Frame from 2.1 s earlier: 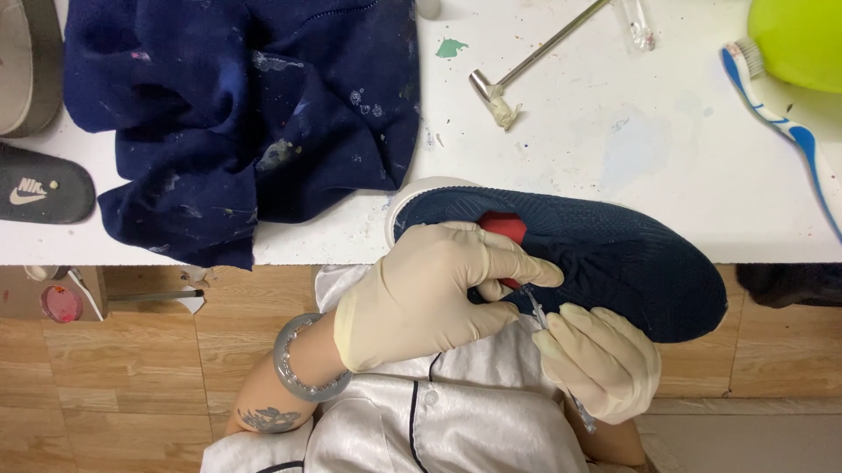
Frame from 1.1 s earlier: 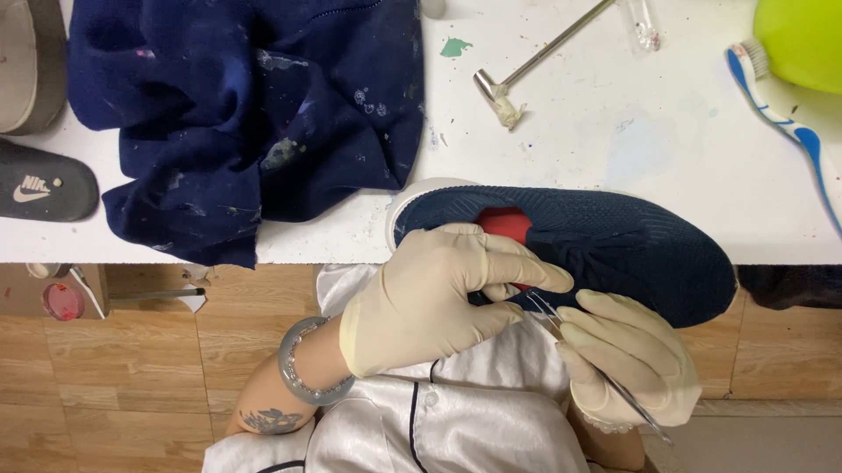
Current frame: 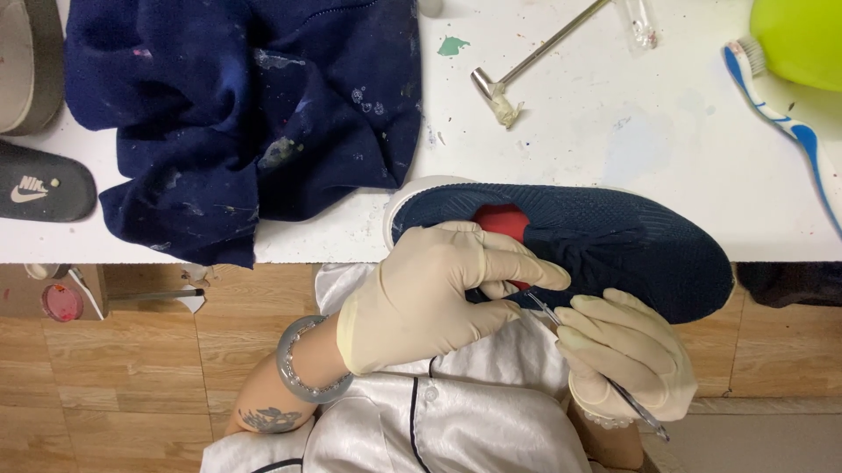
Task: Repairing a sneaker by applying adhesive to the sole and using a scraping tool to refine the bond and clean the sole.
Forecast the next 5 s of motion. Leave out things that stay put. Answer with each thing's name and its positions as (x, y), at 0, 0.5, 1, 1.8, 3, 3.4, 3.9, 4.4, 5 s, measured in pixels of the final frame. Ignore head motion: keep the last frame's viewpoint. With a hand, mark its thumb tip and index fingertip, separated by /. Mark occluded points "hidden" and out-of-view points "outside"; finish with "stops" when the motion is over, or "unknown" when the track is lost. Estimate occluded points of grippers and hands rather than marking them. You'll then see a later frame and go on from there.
right hand: (573, 351)/(565, 338) (561, 335)/(564, 331) (564, 342)/(573, 338) (561, 359)/(561, 353) (557, 332)/(567, 336) (568, 354)/(565, 346) (559, 338)/(563, 338) (557, 339)/(563, 336) (559, 354)/(561, 345)

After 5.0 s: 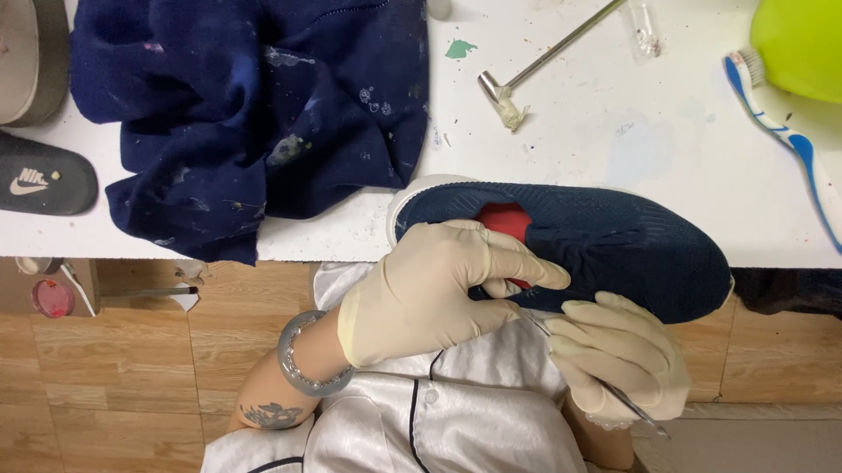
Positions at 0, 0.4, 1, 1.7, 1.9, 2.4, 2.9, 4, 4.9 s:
navy knit sneaker with white sole: (566, 244) (562, 244) (565, 254) (576, 262) (573, 259) (590, 282) (577, 278) (606, 226) (555, 211)
metal tweezers: (597, 377) (597, 374) (744, 386) (712, 358) (715, 363) (722, 392) (704, 407) (720, 378) (639, 412)
left hand: (498, 308)/(563, 279) (492, 307)/(562, 281) (535, 298)/(549, 296) (545, 302)/(570, 264) (560, 295)/(545, 255) (554, 317)/(543, 269) (543, 317)/(543, 272) (628, 215)/(601, 167) (659, 351)/(672, 286)
right hand: (561, 354)/(563, 346) (566, 359)/(572, 350) (729, 372)/(731, 350) (702, 364)/(706, 331) (702, 366)/(707, 338) (723, 407)/(708, 368) (703, 422)/(690, 382) (709, 377)/(710, 352) (612, 398)/(625, 391)

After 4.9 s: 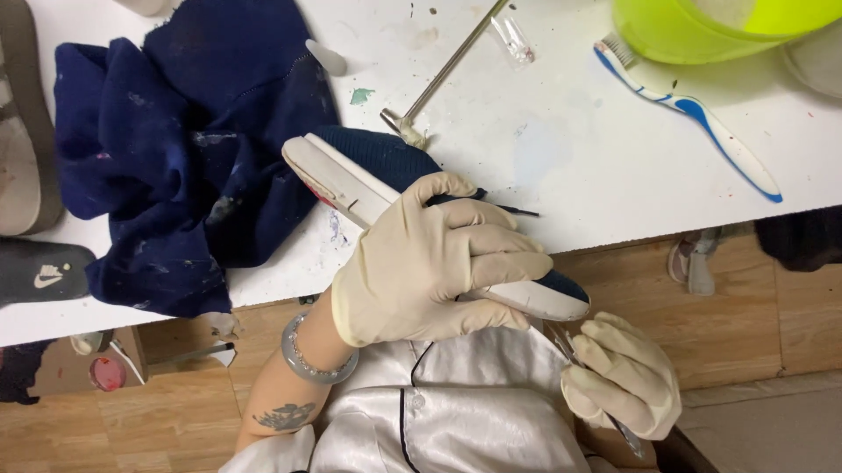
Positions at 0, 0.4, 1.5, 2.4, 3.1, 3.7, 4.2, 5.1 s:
navy knit sneaker with white sole: (424, 217) (420, 218) (419, 217) (412, 226) (437, 232) (438, 232) (428, 233) (418, 238)
metal tweezers: (595, 390) (596, 383) (579, 384) (664, 410) (612, 385) (612, 364) (624, 383) (627, 388)
left hand: (519, 323)/(552, 263) (513, 318)/(547, 263) (518, 314)/(547, 262) (503, 336)/(534, 293) (512, 340)/(540, 290) (509, 338)/(539, 293) (499, 342)/(536, 294) (493, 350)/(532, 301)
right hand: (570, 381)/(577, 371) (572, 373)/(572, 359) (560, 348)/(579, 345) (621, 394)/(621, 383) (566, 379)/(581, 379) (601, 368)/(598, 364) (601, 389)/(598, 379) (603, 396)/(603, 384)

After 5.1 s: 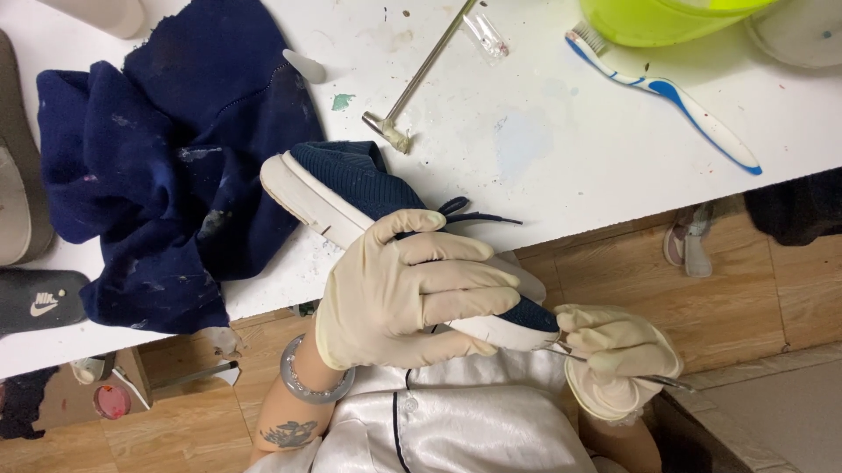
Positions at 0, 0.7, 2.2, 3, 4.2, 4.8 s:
navy knit sneaker with white sole: (399, 234) (399, 235) (399, 251) (396, 252) (380, 257) (376, 259)
metal tweezers: (618, 368) (608, 381) (599, 410) (595, 409) (557, 408) (557, 408)
left hand: (479, 338)/(514, 288) (478, 341)/(511, 293) (469, 367)/(503, 325) (469, 371)/(500, 329) (455, 379)/(495, 327) (453, 377)/(491, 332)
right hand: (596, 379)/(595, 366) (570, 382)/(582, 379) (571, 394)/(562, 394) (570, 398)/(560, 391) (528, 393)/(525, 392) (530, 400)/(528, 394)

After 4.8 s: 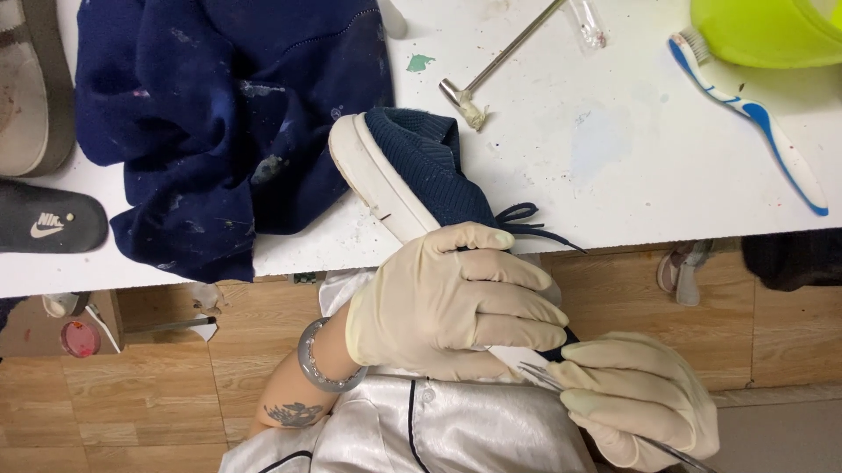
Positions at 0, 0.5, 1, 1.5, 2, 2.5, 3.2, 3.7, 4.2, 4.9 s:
navy knit sneaker with white sole: (449, 236) (449, 238) (446, 236) (446, 236) (470, 218) (484, 202) (489, 188) (487, 185) (483, 184) (433, 198)
metal tweezers: (616, 418) (628, 414) (616, 418) (623, 415) (622, 399) (622, 383) (637, 358) (627, 344) (631, 353) (532, 385)
left hand: (522, 372)/(564, 331) (524, 375)/(565, 336) (521, 373)/(567, 334) (519, 374)/(567, 333) (554, 350)/(595, 295) (581, 326)/(612, 264) (584, 294)/(608, 239) (598, 288)/(600, 234) (594, 293)/(590, 243) (490, 387)/(447, 258)
right hand: (587, 405)/(584, 399) (583, 395)/(581, 395) (592, 414)/(581, 401) (587, 409)/(588, 396) (604, 398)/(611, 388) (597, 355)/(604, 350) (617, 340)/(626, 329) (613, 324)/(617, 316) (605, 317)/(606, 312) (516, 381)/(518, 373)

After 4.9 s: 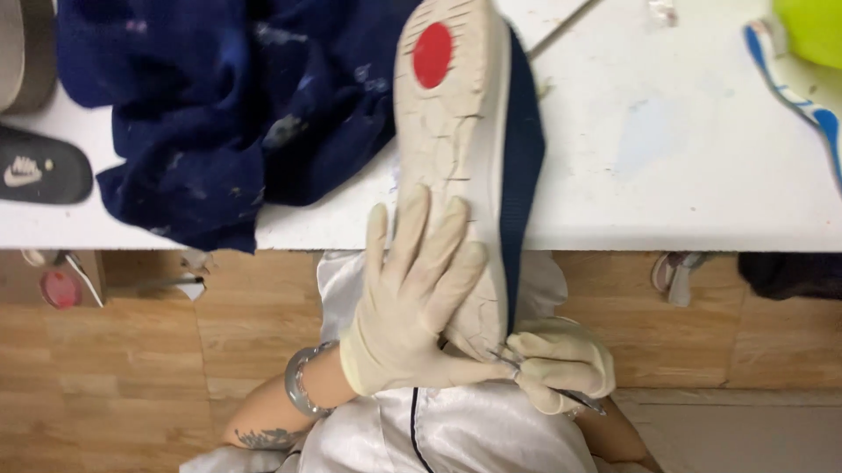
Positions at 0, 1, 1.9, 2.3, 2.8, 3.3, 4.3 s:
navy knit sneaker with white sole: (467, 177) (435, 153) (455, 150) (445, 156) (466, 213) (446, 216) (432, 230)
metal tweezers: (546, 382) (523, 333) (498, 326) (510, 341) (534, 351) (606, 278) (611, 280)
left hand: (512, 387)/(481, 247) (406, 341)/(386, 207) (420, 323)/(386, 214) (400, 330)/(384, 211) (352, 323)/(398, 227) (343, 315)/(401, 218) (343, 326)/(389, 229)
right hand: (529, 376)/(532, 368) (487, 323)/(487, 321) (467, 319)/(459, 324) (472, 338)/(471, 335) (513, 346)/(462, 324) (597, 316)/(519, 233) (583, 256)/(542, 223)

